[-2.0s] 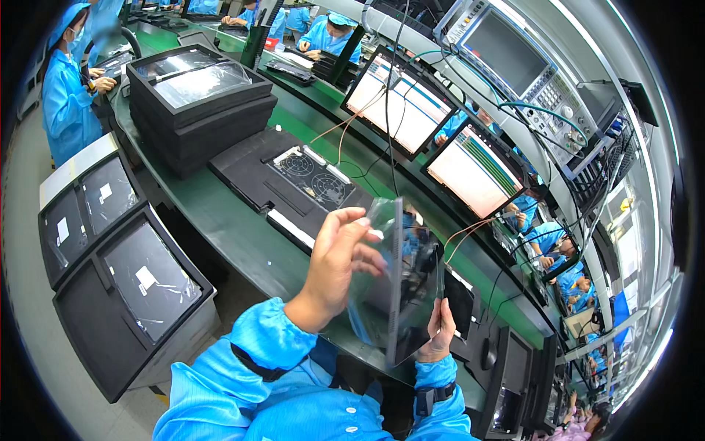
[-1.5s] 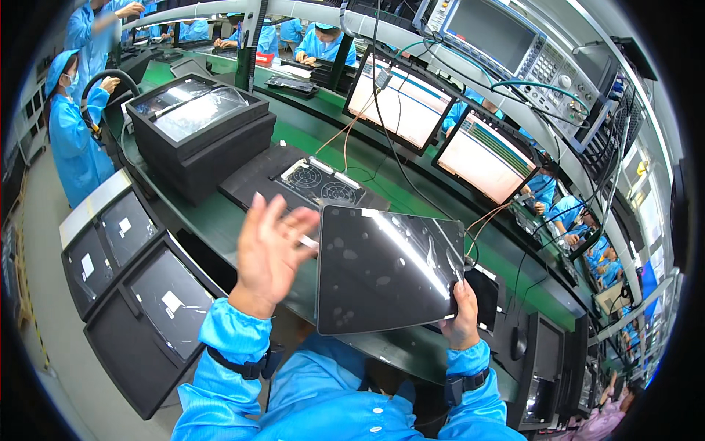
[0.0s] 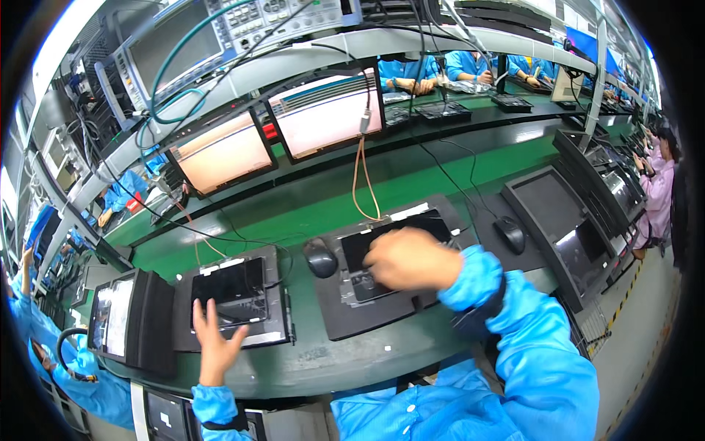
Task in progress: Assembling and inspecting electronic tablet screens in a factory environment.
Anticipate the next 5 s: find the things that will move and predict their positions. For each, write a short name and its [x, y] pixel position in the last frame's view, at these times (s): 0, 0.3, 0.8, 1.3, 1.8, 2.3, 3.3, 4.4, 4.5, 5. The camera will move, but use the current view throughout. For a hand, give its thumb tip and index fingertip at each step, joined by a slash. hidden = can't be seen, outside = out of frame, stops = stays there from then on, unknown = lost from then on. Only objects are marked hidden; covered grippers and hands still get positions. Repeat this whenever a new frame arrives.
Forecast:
film-wrapped tablet: [380, 251] [380, 251] [400, 256] outside outside stops
film-wrapped tablet: [580, 249] [580, 249] [580, 249] [580, 249] [580, 249] [580, 249] [580, 249] [586, 230] [586, 226] [527, 247]
black USB cable: [463, 198] [460, 194] [447, 172] [449, 192] [449, 211] [449, 230] stops
left hand: [249, 332]/[212, 298] [396, 305]/[375, 262] [406, 270]/[408, 245] outside outside [386, 348]/[384, 329] [367, 327]/[367, 307] [372, 327]/[371, 306] [373, 327]/[371, 306] [480, 352]/[455, 290]
right hand: [383, 273]/[377, 266] [453, 236]/[449, 228] [473, 198]/[470, 187] [449, 251]/[443, 242] [475, 246]/[469, 233] [495, 244]/[502, 221] [498, 236]/[507, 216] [539, 230]/[550, 225] [539, 227]/[549, 222] [512, 145]/[521, 171]

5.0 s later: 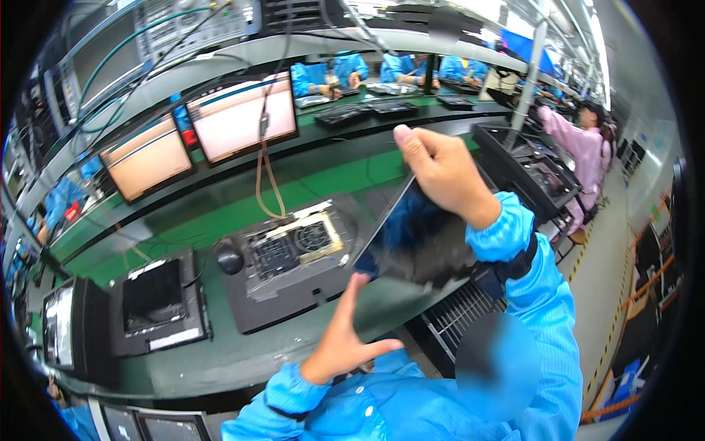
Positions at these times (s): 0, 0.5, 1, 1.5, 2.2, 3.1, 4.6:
film-wrapped tablet: [419, 234] [276, 364] [284, 380] [291, 382] [297, 314] [307, 253] [308, 251]
black USB cable: [358, 224] [363, 222] [316, 250] [325, 246] [363, 191] stops
left hand: [393, 343]/[357, 283] [256, 384]/[262, 379] [263, 411]/[251, 411] [272, 410]/[261, 407] [222, 361]/[266, 338] [292, 305]/[300, 312] [291, 299]/[265, 267]
right hand: [397, 134]/[412, 161] [359, 270]/[353, 263] [317, 341]/[306, 334] [336, 343]/[323, 338] [364, 278]/[348, 274] [379, 233]/[370, 235] [363, 266]/[360, 248]

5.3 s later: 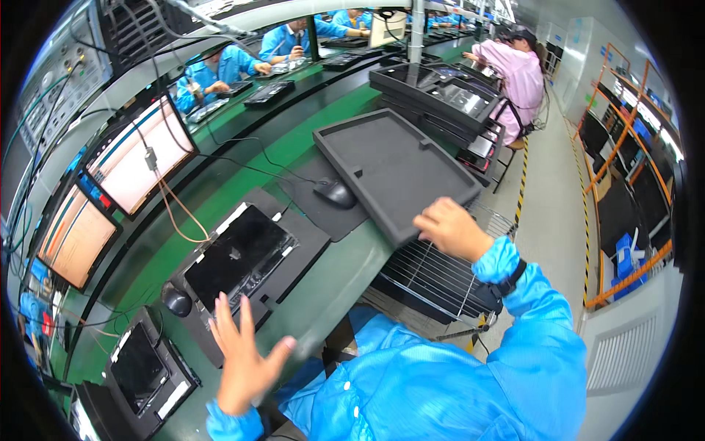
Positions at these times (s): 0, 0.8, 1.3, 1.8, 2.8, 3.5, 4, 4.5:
black foam tray: [394, 171] [441, 263] hidden hidden hidden hidden hidden hidden
black pen: hidden hidden hidden [215, 425] outside outside outside outside
left hand: [289, 345]/[242, 300] [214, 368]/[201, 362] [217, 362]/[208, 364] outside outside outside outside outside
right hand: [425, 240]/[421, 226] [404, 291]/[404, 275] [218, 356]/[202, 356] [226, 422]/[216, 426] outside outside outside outside

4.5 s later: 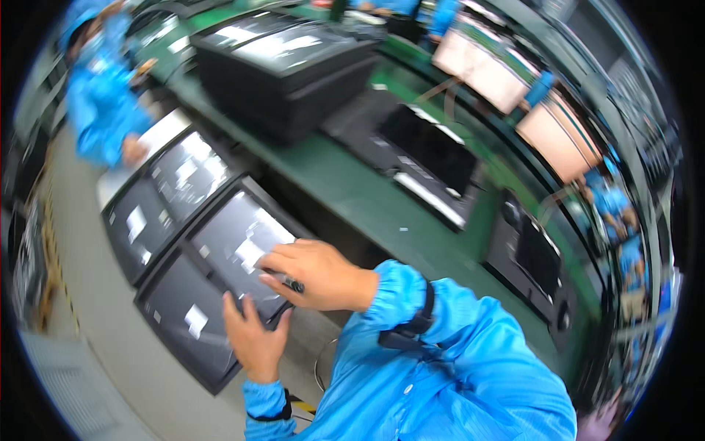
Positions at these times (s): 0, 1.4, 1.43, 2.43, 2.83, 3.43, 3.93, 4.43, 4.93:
film-wrapped tablet: [427, 150] [457, 149] [458, 147] [487, 236] [374, 241] [163, 368] [225, 290] [267, 243] [276, 237]
black foam tray: hidden hidden hidden [519, 419] [594, 343] [276, 304] [274, 277] [276, 258] [276, 258]
black pen: [282, 278] [487, 237] stops
black USB cable: hidden [497, 156] [488, 190] stops
left hand: [286, 313]/[246, 292] [422, 153]/[447, 141] [423, 153]/[448, 140] [462, 225]/[455, 208] [322, 239]/[341, 214] [149, 390]/[151, 366] [195, 296]/[202, 280] [237, 246]/[241, 240] [309, 257]/[282, 223]
right hand: [277, 279]/[273, 269] [502, 184]/[505, 168] [507, 193]/[511, 169] [474, 428]/[484, 430] [513, 397]/[524, 391] [321, 223]/[309, 211] [330, 305]/[318, 296] [377, 329]/[370, 307] [503, 344]/[505, 331]

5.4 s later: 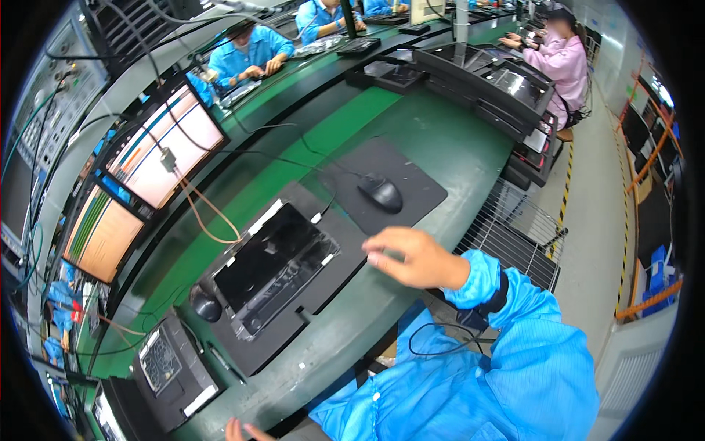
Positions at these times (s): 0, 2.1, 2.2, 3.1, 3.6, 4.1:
film-wrapped tablet: hidden [435, 118] [420, 121] [254, 402] outside outside
left hand: [249, 424]/[238, 420] [335, 360]/[332, 355] [337, 361]/[334, 354] [237, 423]/[239, 407] outside outside
right hand: [375, 260]/[368, 247] [445, 120]/[448, 115] [444, 112]/[448, 120] [211, 328]/[210, 312] [210, 304]/[199, 279] [218, 338]/[206, 333]

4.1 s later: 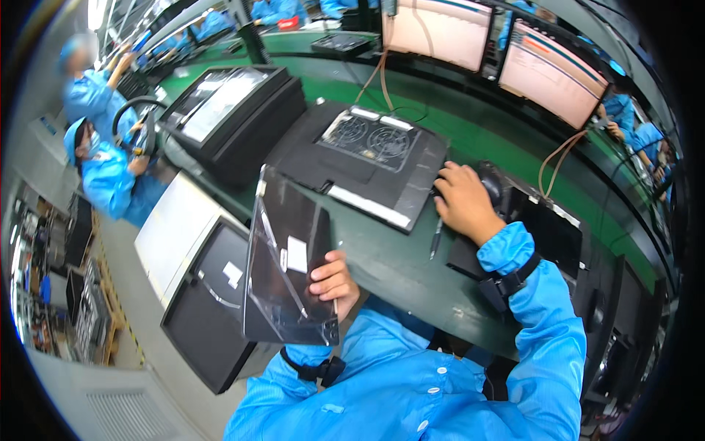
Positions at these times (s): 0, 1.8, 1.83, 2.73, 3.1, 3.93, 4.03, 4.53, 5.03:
film-wrapped tablet: [290, 260] [353, 286] [355, 286] [354, 287] [354, 252] [370, 153] stops
left hand: [317, 262]/[323, 257] [324, 305]/[319, 298] [323, 306]/[318, 299] [327, 304]/[325, 293] [316, 273]/[309, 258] [342, 183]/[321, 142] [340, 181]/[319, 139] [405, 237]/[412, 193] [534, 299]/[539, 255]
right hand: [438, 200]/[437, 185] [436, 262]/[425, 257] [434, 262]/[423, 258] [430, 265]/[425, 259] [405, 253]/[411, 222] [402, 190]/[417, 181] [395, 202]/[407, 179] [562, 267]/[565, 254] [580, 266]/[582, 260]

